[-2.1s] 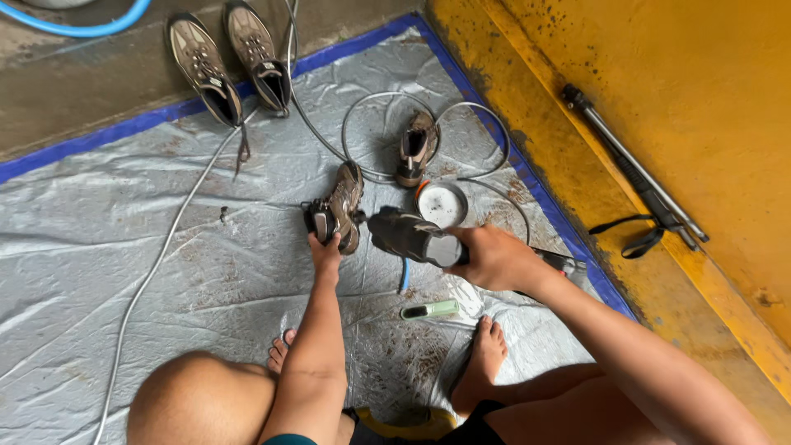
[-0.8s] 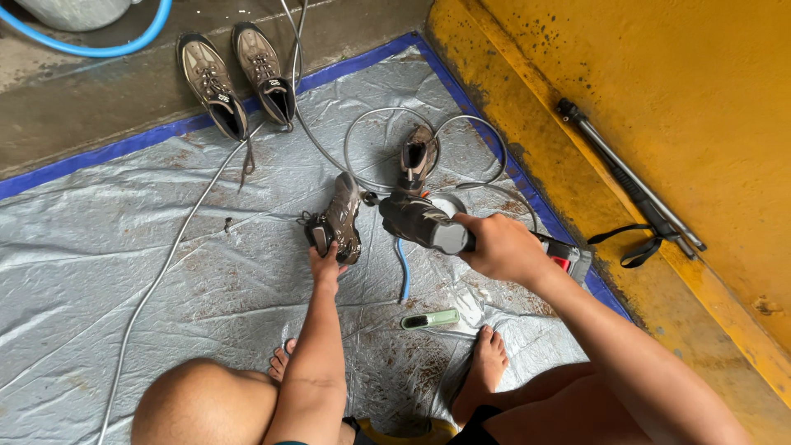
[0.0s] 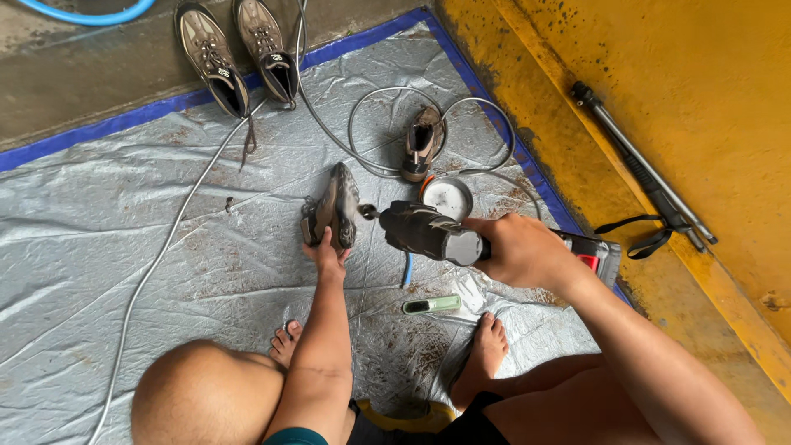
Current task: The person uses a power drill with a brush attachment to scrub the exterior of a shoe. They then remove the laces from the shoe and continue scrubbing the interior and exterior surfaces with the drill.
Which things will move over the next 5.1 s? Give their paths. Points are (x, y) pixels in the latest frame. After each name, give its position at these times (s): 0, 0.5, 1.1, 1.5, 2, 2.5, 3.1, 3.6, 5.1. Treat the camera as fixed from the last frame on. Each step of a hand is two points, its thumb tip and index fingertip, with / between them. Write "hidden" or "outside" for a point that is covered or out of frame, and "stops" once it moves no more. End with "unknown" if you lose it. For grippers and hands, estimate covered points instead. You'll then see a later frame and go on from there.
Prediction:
brown hiking shoe: (335, 208) (337, 206) (338, 212) (339, 214) (339, 211) (338, 211) (343, 207) (347, 213) (353, 218)
black cordless drill-style washer gun: (445, 237) (448, 256) (430, 248) (433, 240) (430, 234) (443, 223) (462, 220) (453, 249) (468, 211)
left hand: (326, 225)/(303, 242) (331, 221)/(304, 241) (338, 223)/(303, 243) (337, 223)/(300, 242) (351, 248)/(305, 227) (347, 256)/(312, 223) (337, 202)/(317, 205) (322, 215)/(331, 227) (328, 219)/(336, 239)
right hand: (470, 264)/(461, 242) (475, 275)/(465, 259) (465, 265)/(447, 250) (478, 255)/(451, 236) (467, 254)/(446, 230) (470, 246)/(458, 214) (480, 253)/(478, 213) (498, 265)/(469, 248) (491, 244)/(488, 208)

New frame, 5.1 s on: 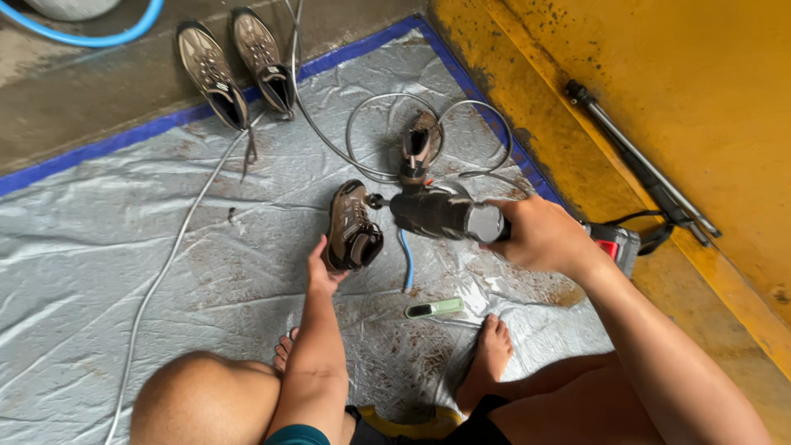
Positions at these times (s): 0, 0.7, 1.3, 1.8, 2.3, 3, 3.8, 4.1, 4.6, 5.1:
brown hiking shoe: (352, 226) (354, 223) (347, 211) (347, 213) (348, 212) (365, 215) (359, 213) (358, 217) (359, 218) (382, 244)
black cordless drill-style washer gun: (461, 216) (460, 212) (467, 238) (450, 217) (464, 200) (442, 229) (424, 216) (423, 217) (423, 217) (434, 193)
left hand: (327, 229)/(337, 247) (338, 223)/(328, 227) (351, 233)/(309, 207) (357, 240)/(310, 208) (360, 241)/(327, 221) (368, 211)/(335, 210) (368, 234)/(349, 204) (368, 238)/(350, 206) (368, 240)/(351, 205) (375, 264)/(378, 215)
right hand: (485, 248)/(481, 212) (491, 241)/(483, 206) (493, 266)/(485, 236) (474, 250)/(477, 225) (478, 234)/(499, 217) (456, 255)/(467, 242) (432, 238)/(441, 226) (436, 242)/(443, 234) (436, 246)/(441, 237) (400, 221)/(418, 206)

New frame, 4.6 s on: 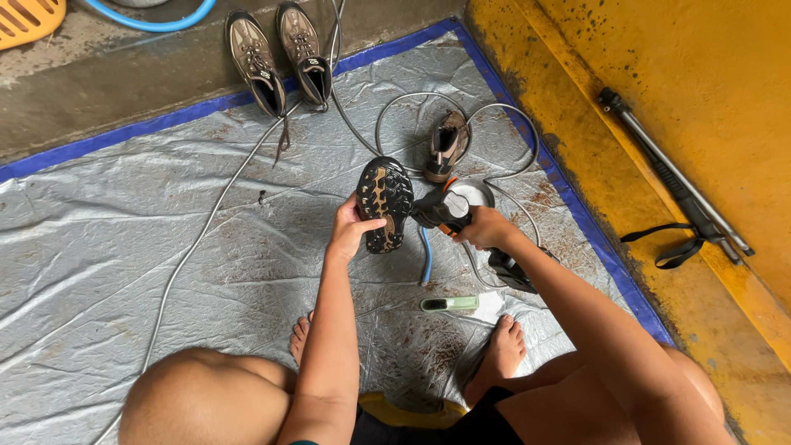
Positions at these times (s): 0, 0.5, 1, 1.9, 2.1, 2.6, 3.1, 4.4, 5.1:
brown hiking shoe: (384, 204) (404, 232) (412, 228) (421, 230) (421, 227) (388, 230) (379, 218) (389, 200) (377, 193)
black cordless drill-style washer gun: (446, 209) (460, 183) (452, 178) (452, 177) (457, 173) (477, 184) (484, 225) (488, 233) (490, 235)
left hand: (391, 226)/(378, 190) (396, 250)/(403, 203) (423, 190)/(416, 183) (404, 186)/(415, 185) (424, 226)/(413, 189) (396, 226)/(376, 197) (382, 208)/(383, 162) (379, 208)/(395, 228) (386, 201)/(347, 208)
right hand: (457, 238)/(462, 230) (425, 207)/(443, 195) (423, 209)/(440, 192) (433, 212)/(445, 193) (437, 208)/(449, 189) (480, 223)/(499, 210) (530, 261)/(514, 222) (524, 260)/(523, 244) (519, 264)/(515, 238)

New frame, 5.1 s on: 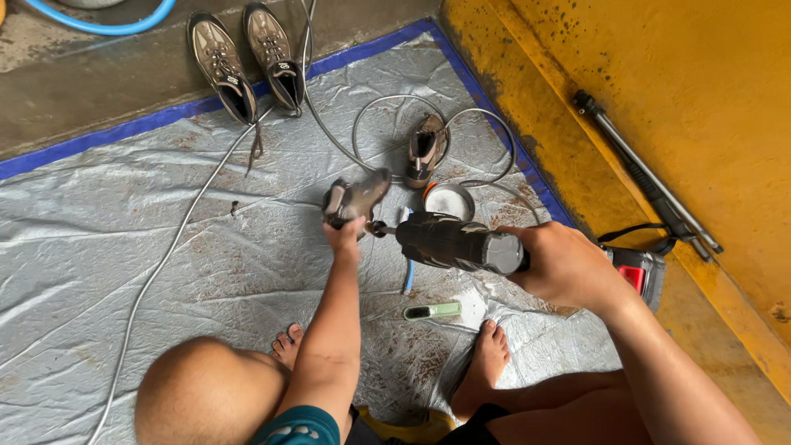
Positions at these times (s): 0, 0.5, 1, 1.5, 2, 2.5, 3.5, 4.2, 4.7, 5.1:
brown hiking shoe: (357, 198) (382, 213) (379, 212) (336, 217) (336, 204) (352, 199) (373, 202) (344, 201) (362, 195) (381, 184)
black cordless drill-style washer gun: (473, 246) (474, 226) (458, 226) (467, 218) (472, 209) (512, 266) (514, 249) stops
left hand: (367, 206)/(327, 214) (363, 241)/(376, 212) (366, 238)/(372, 210) (321, 222)/(330, 232) (334, 211)/(333, 222) (351, 224)/(337, 223) (370, 228)/(354, 226) (316, 204)/(333, 200) (351, 211)/(363, 204) (385, 235)/(380, 198)
right hand: (503, 276)/(498, 247) (506, 260)/(507, 230) (490, 252)/(491, 234) (481, 245)/(497, 229) (460, 235)/(482, 235) (495, 263)/(494, 268) (484, 254)/(519, 260) (368, 242)/(401, 193) (384, 230)/(396, 214) (412, 221)/(421, 195)

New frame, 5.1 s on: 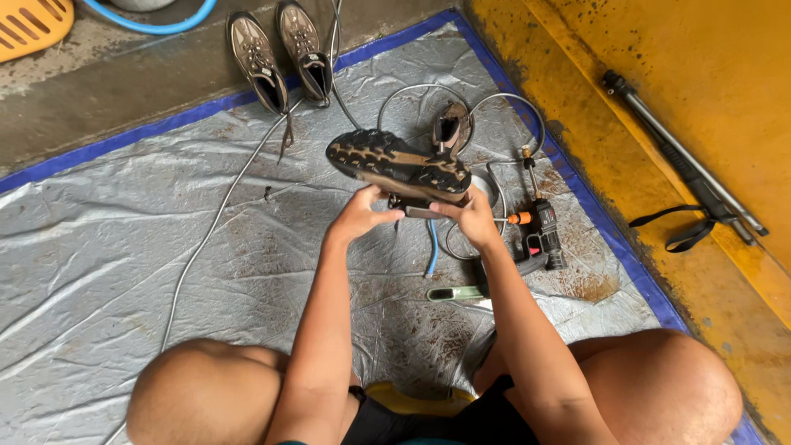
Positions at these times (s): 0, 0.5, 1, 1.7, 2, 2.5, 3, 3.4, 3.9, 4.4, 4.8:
brown hiking shoe: (399, 171) (405, 168) (398, 164) (395, 166) (389, 163) (386, 166) (373, 143) (368, 145) (340, 141) (341, 148) (347, 150)
left hand: (403, 221)/(398, 185) (428, 216)/(422, 189) (418, 201)/(411, 209) (416, 205)/(405, 175) (411, 201)/(402, 178) (410, 204)/(401, 183) (401, 177)/(396, 159) (396, 172)/(391, 172) (381, 160)/(357, 190) (383, 168)/(356, 197) (388, 172)/(360, 198)
right hand: (429, 207)/(438, 181) (429, 203)/(452, 162) (422, 195)/(434, 169) (420, 203)/(428, 181) (416, 199)/(421, 179) (418, 202)/(423, 184) (398, 208)/(404, 184) (378, 197)/(376, 212) (377, 198)/(373, 208) (391, 215)/(385, 222) (398, 225)/(391, 230)

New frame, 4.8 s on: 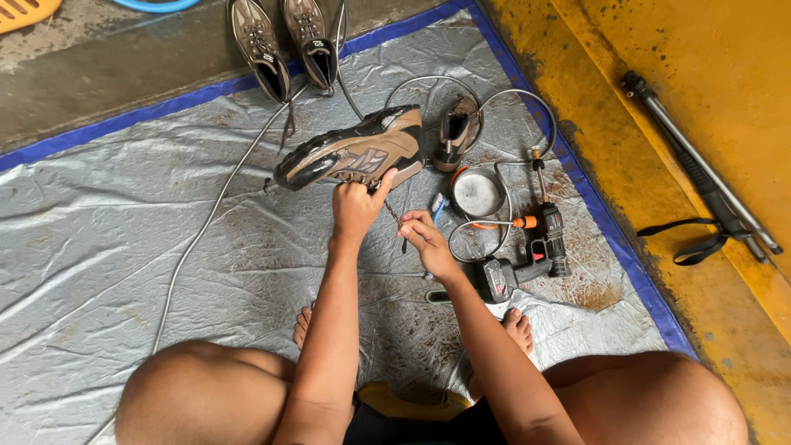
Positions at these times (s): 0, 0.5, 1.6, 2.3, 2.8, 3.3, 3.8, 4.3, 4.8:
brown hiking shoe: (353, 151) (352, 151) (401, 176) (273, 129) (160, 64) (154, 60) (161, 66) (195, 53) (195, 53)
left hand: (396, 176)/(365, 201) (399, 173)/(368, 200) (414, 213)/(398, 213) (323, 185)/(314, 187) (230, 127)/(224, 138) (219, 120)/(208, 122) (242, 126)/(189, 127) (361, 160)/(351, 150) (421, 220)/(416, 204)
right hand: (403, 228)/(396, 233) (410, 240)/(404, 245) (401, 201)/(417, 171) (367, 194)/(368, 193) (341, 204)/(340, 202) (306, 177)/(308, 175) (301, 172)/(303, 167) (382, 191)/(386, 187) (438, 161)/(453, 134)

